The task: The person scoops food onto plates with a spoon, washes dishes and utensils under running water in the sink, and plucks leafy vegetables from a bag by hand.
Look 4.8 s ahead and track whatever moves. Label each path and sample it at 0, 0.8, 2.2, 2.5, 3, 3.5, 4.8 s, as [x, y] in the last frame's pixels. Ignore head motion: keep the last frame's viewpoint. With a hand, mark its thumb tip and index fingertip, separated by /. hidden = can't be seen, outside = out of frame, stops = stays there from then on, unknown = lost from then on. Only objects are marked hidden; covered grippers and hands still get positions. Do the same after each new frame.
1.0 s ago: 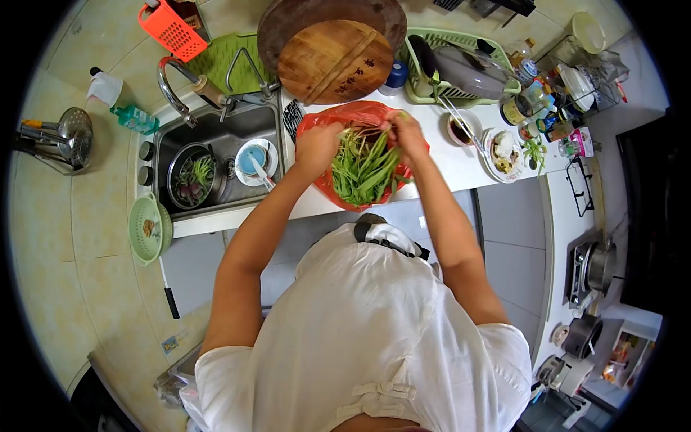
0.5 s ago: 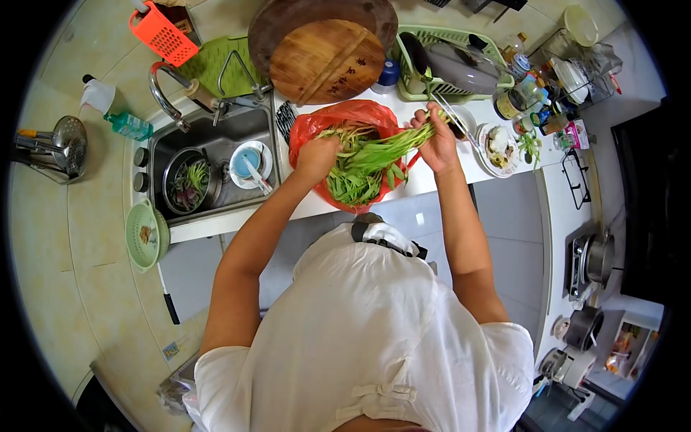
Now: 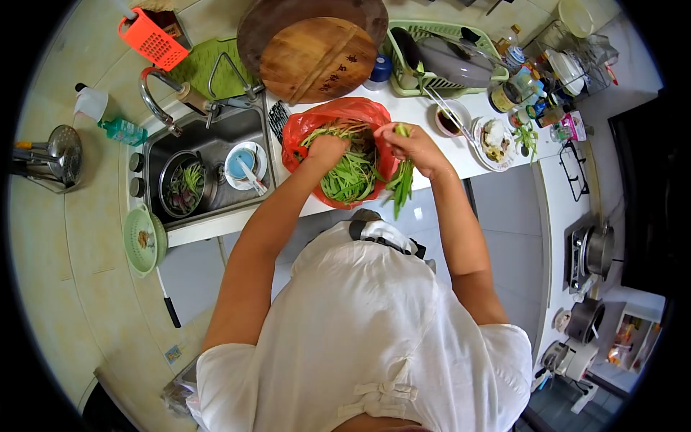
bunch of leafy green stalks: [403, 171] [399, 165] [398, 179] [400, 182] [401, 184] [408, 162] [406, 189]
left hand: [339, 149]/[340, 148] [338, 148]/[337, 146] [349, 157]/[350, 150] [351, 151]/[349, 145] [347, 154]/[343, 148] [346, 158]/[344, 157] [316, 127]/[313, 142]
right hand: [386, 135]/[379, 137] [358, 153]/[363, 146] [364, 158]/[366, 155] [365, 159]/[367, 157] [368, 161]/[370, 160] [365, 161]/[364, 154] [379, 161]/[377, 163]

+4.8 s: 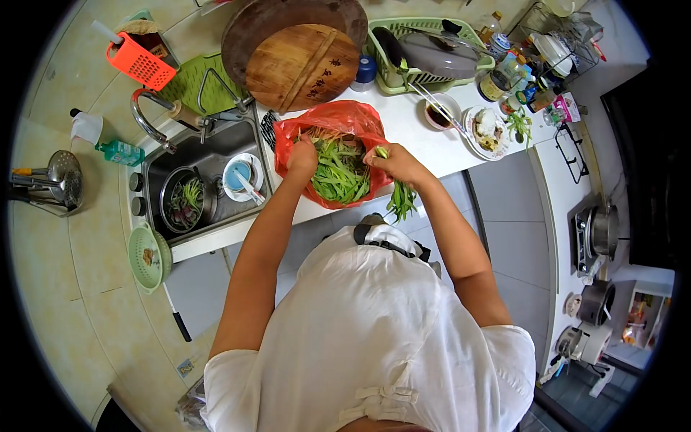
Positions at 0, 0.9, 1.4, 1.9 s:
bunch of leafy green stalks: [398, 186] [366, 173] [378, 169] [376, 173]
left hand: [306, 133]/[305, 148] [338, 159]/[332, 156] [311, 149]/[311, 150] [314, 154]/[310, 156]
right hand: [369, 160]/[367, 163] [347, 132]/[348, 139] [355, 132]/[360, 137] [351, 144]/[356, 138]

